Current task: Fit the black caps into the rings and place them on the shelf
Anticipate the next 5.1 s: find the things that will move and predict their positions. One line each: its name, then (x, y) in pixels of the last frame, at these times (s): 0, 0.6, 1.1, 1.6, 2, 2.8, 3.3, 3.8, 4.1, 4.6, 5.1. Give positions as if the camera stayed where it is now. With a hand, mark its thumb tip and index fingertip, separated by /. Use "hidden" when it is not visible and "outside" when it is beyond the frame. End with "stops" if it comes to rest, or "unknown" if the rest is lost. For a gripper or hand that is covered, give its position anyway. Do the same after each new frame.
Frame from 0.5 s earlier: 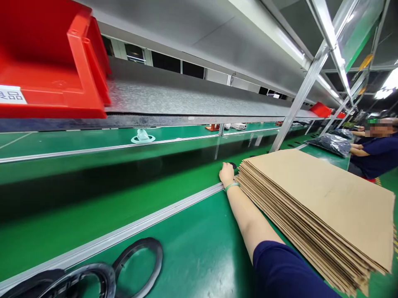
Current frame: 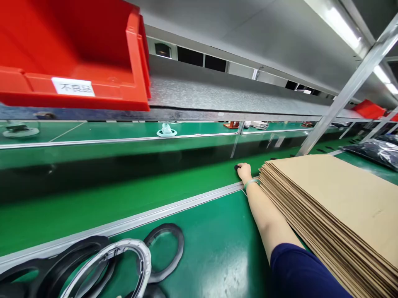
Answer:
black plastic ring: hidden hidden outside outside (118, 293) (123, 290) (124, 289) (113, 289) outside outside (108, 275)
round black cap: (239, 168) (205, 188) (139, 231) outside (116, 289) (122, 287) (124, 286) (114, 290) outside outside (109, 274)
right hand: (235, 167)/(236, 166) (208, 184)/(208, 183) (177, 207)/(177, 207) outside outside/(130, 294) outside outside/(122, 296) (131, 292)/(121, 270) (133, 271)/(133, 262) (125, 297)/(137, 270) (142, 246)/(151, 226)

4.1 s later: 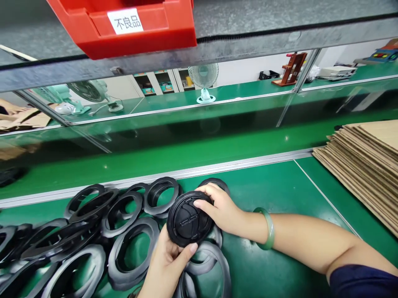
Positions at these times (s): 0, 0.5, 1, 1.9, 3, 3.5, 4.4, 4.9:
black plastic ring: (190, 219) (195, 224) (188, 199) (219, 145) (199, 147) stops
round black cap: (190, 219) (195, 225) (188, 199) (218, 144) (199, 146) stops
black plastic ring: hidden hidden hidden (205, 257) (180, 215) (190, 224) (195, 229) (195, 228)
left hand: (196, 238)/(184, 216) (193, 240)/(185, 216) (187, 235)/(182, 218) (199, 282)/(211, 273) (161, 223)/(167, 214) (180, 229)/(183, 218) (185, 229)/(187, 221) (185, 229)/(188, 221)
right hand: (195, 202)/(194, 196) (193, 215)/(198, 202) (199, 187)/(204, 175) (222, 159)/(222, 151) (212, 180)/(208, 178) stops

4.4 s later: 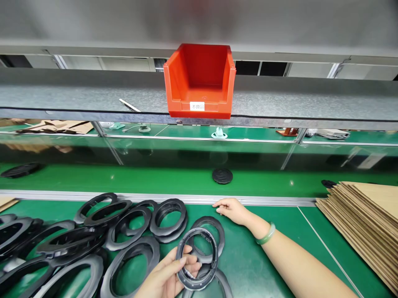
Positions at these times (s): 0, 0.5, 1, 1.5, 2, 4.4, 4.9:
round black cap: (329, 184) (329, 184) (329, 184) (329, 184) (329, 184) (301, 179) (254, 176)
right hand: (216, 211)/(213, 208) (216, 211)/(212, 208) (216, 211)/(213, 208) (217, 211)/(212, 208) (217, 211)/(212, 208) (284, 177)/(290, 177) (255, 181)/(247, 177)

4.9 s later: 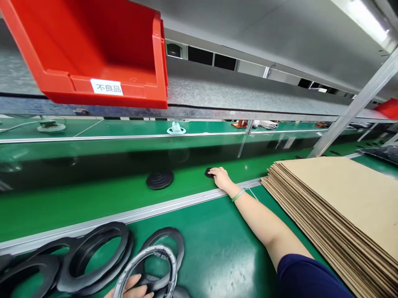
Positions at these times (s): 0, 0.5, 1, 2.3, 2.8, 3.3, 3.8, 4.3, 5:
black plastic ring: hidden hidden (128, 282) (134, 283) (129, 280) (140, 287) (142, 294) (203, 174) (199, 175)
round black cap: (211, 172) (215, 178) (147, 251) (125, 285) (127, 281) (139, 287) (142, 294) (203, 173) (198, 174)
black plastic ring: (162, 252) (162, 252) (162, 252) (162, 252) (162, 252) (162, 252) (162, 252) (162, 252) (164, 261)
right hand: (215, 176)/(208, 173) (216, 177)/(216, 174) (169, 237)/(170, 236) (149, 285)/(135, 272) (152, 265)/(147, 239) (151, 264)/(158, 255) outside/(145, 268) (200, 186)/(201, 174) (166, 252)/(157, 251)

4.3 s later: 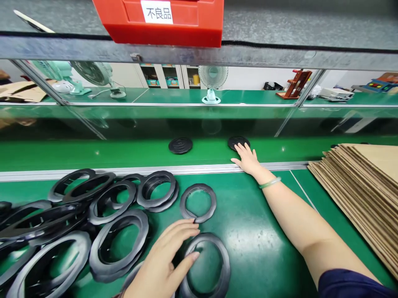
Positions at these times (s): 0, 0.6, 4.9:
black plastic ring: (239, 144) (215, 147) (215, 147)
round black cap: (239, 143) (215, 146) (215, 146)
black plastic ring: (198, 203) (200, 208) (173, 233)
left hand: (193, 251)/(198, 231) (177, 233)/(185, 210) (189, 249)/(182, 230)
right hand: (232, 156)/(235, 145) (203, 201)/(196, 199) (202, 190)/(200, 188)

